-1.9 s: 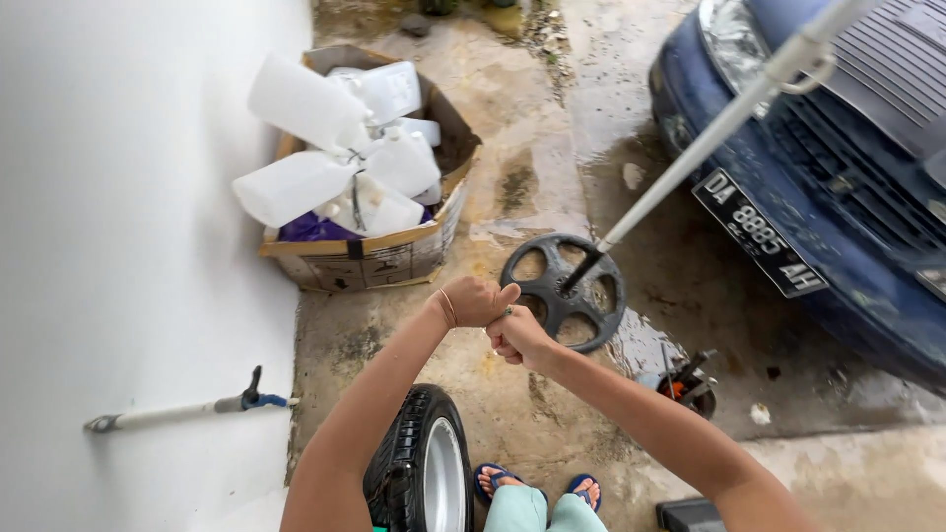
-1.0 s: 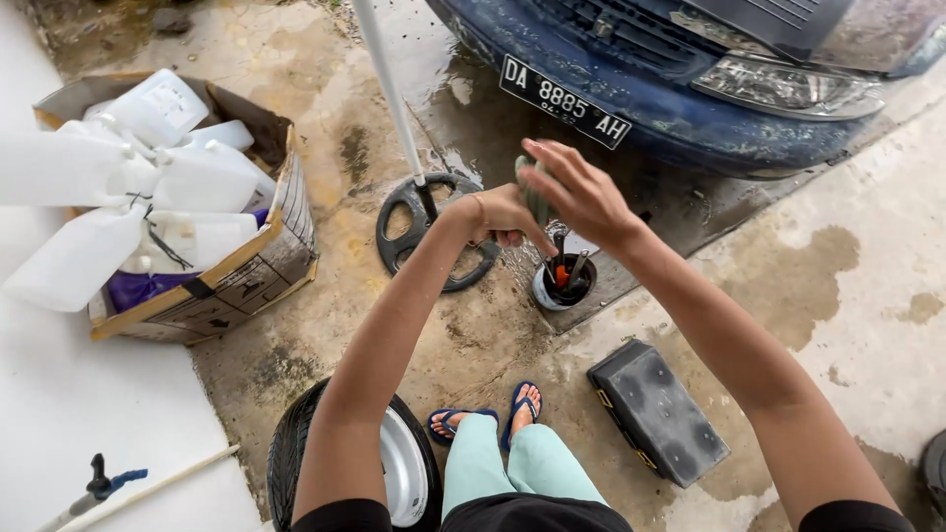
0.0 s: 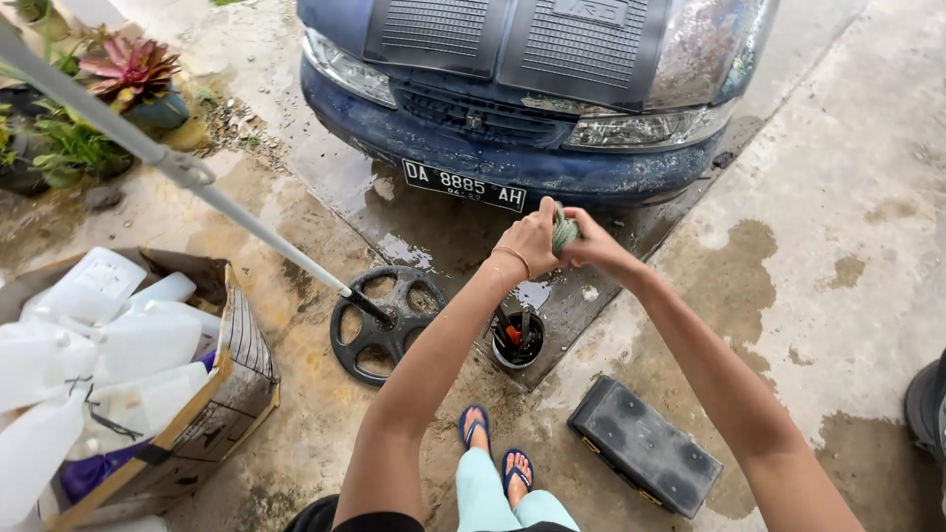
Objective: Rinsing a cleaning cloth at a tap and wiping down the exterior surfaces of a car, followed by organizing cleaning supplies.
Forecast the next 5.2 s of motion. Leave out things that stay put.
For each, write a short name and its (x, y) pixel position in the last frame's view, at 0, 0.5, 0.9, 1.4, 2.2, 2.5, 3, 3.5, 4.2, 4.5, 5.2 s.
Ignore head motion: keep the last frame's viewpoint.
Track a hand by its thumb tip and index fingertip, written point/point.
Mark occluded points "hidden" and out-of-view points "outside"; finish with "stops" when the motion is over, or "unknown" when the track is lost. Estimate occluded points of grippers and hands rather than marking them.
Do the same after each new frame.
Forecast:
green cleaning cloth: (563, 232) (604, 203) (677, 200) (803, 195) outside outside outside outside outside outside outside
left hand: (575, 260)/(555, 221) (622, 167)/(620, 162) (702, 158)/(697, 155) (834, 143)/(831, 142) outside outside outside outside outside outside outside
right hand: (559, 258)/(555, 216) (618, 172)/(627, 163) (695, 172)/(705, 168) (836, 156)/(846, 154) outside outside outside outside outside outside outside

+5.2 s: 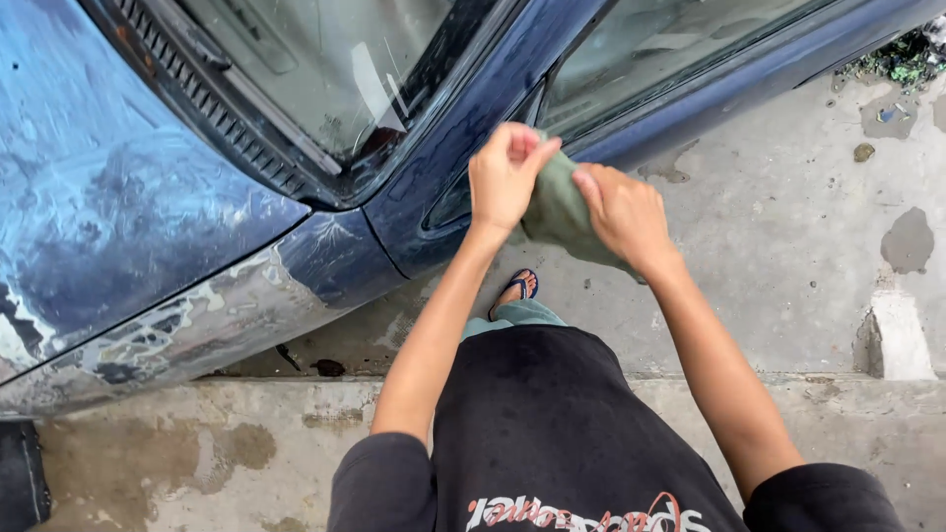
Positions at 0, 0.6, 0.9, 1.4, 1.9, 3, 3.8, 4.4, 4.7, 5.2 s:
green cleaning cloth: (563, 207) (619, 199) (619, 199) hidden hidden hidden hidden hidden hidden hidden
left hand: (562, 144)/(534, 149) (401, 230)/(362, 222) (198, 421)/(153, 439) outside outside outside outside outside outside outside
right hand: (577, 174)/(581, 178) (451, 240)/(459, 198) (195, 428)/(190, 393) outside outside outside outside outside outside outside

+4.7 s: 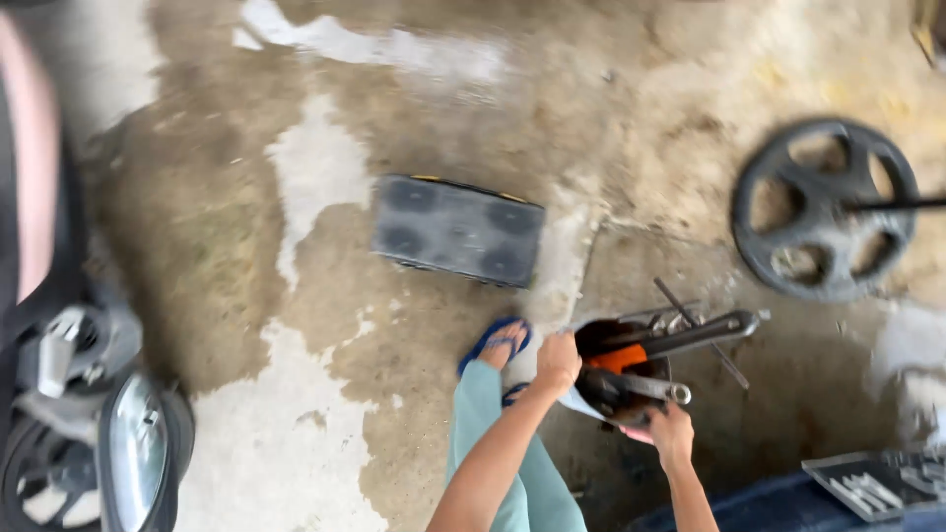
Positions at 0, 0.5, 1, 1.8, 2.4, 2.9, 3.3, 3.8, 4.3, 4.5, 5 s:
small bucket of tools: (615, 371) (437, 420) outside outside outside outside outside outside outside outside outside
left hand: (571, 351)/(570, 346) (371, 445)/(374, 430) outside outside outside outside outside outside outside outside outside
right hand: (652, 411)/(651, 411) (458, 465)/(458, 458) outside outside outside outside outside outside outside outside outside

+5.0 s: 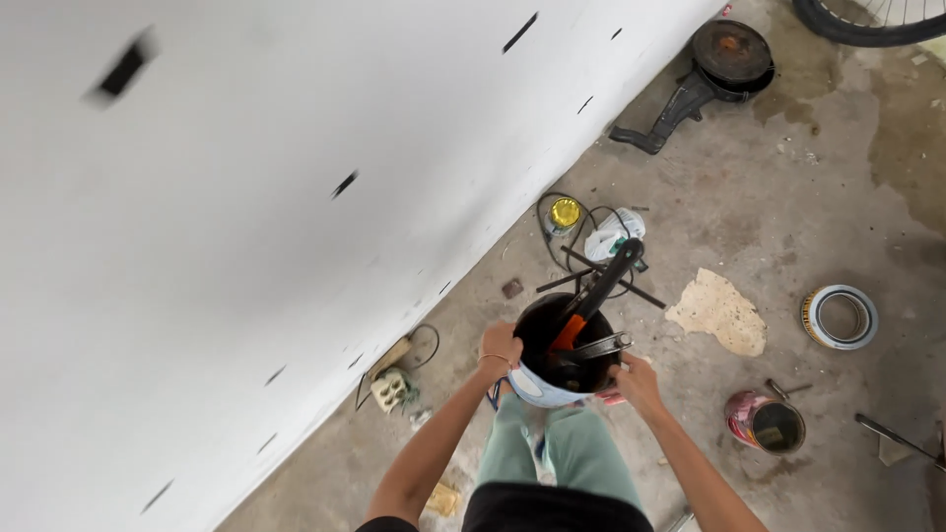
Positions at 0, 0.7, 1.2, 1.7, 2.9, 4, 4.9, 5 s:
small bucket of tools: (560, 349) (529, 255) (522, 258) (522, 258) hidden hidden hidden hidden
left hand: (517, 346)/(518, 347) (499, 257)/(500, 248) (512, 235)/(516, 257) (678, 269)/(661, 290) outside outside outside outside
right hand: (596, 375)/(592, 360) (556, 262)/(558, 259) (569, 242)/(559, 259) (720, 315)/(703, 326) outside outside outside outside

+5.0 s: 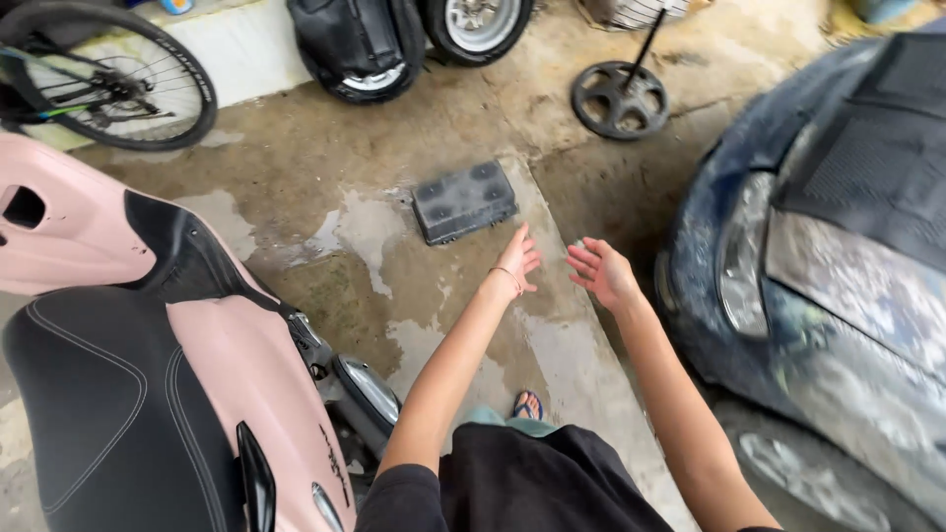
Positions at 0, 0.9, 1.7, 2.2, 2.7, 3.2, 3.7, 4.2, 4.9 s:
left hand: (528, 221)/(532, 241) (456, 26)/(467, 40) outside outside outside outside outside outside outside
right hand: (591, 243)/(584, 241) (488, 14)/(484, 21) outside outside outside outside outside outside outside

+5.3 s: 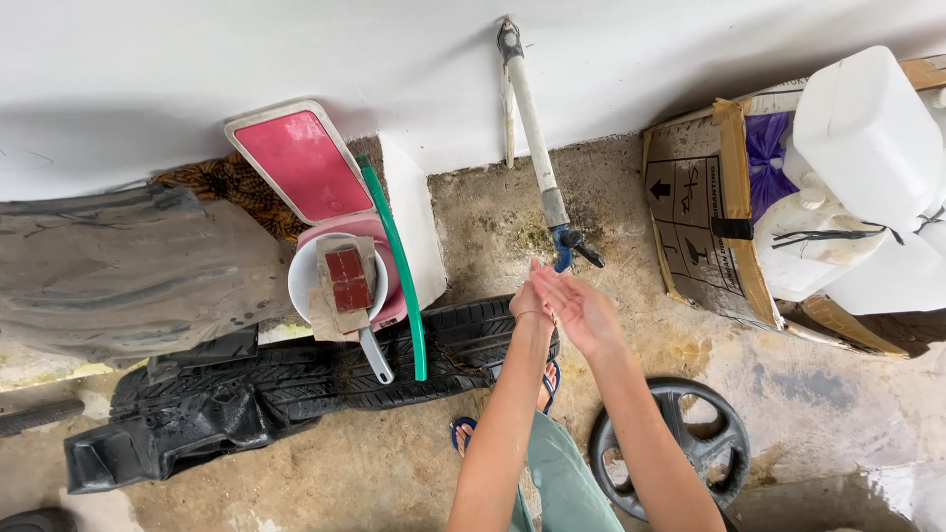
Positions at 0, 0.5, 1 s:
left hand: (531, 272)/(538, 276) (526, 242)/(545, 258) (608, 326)/(562, 294)
right hand: (568, 278)/(553, 273) (598, 237)/(579, 236) (552, 224)/(548, 231)

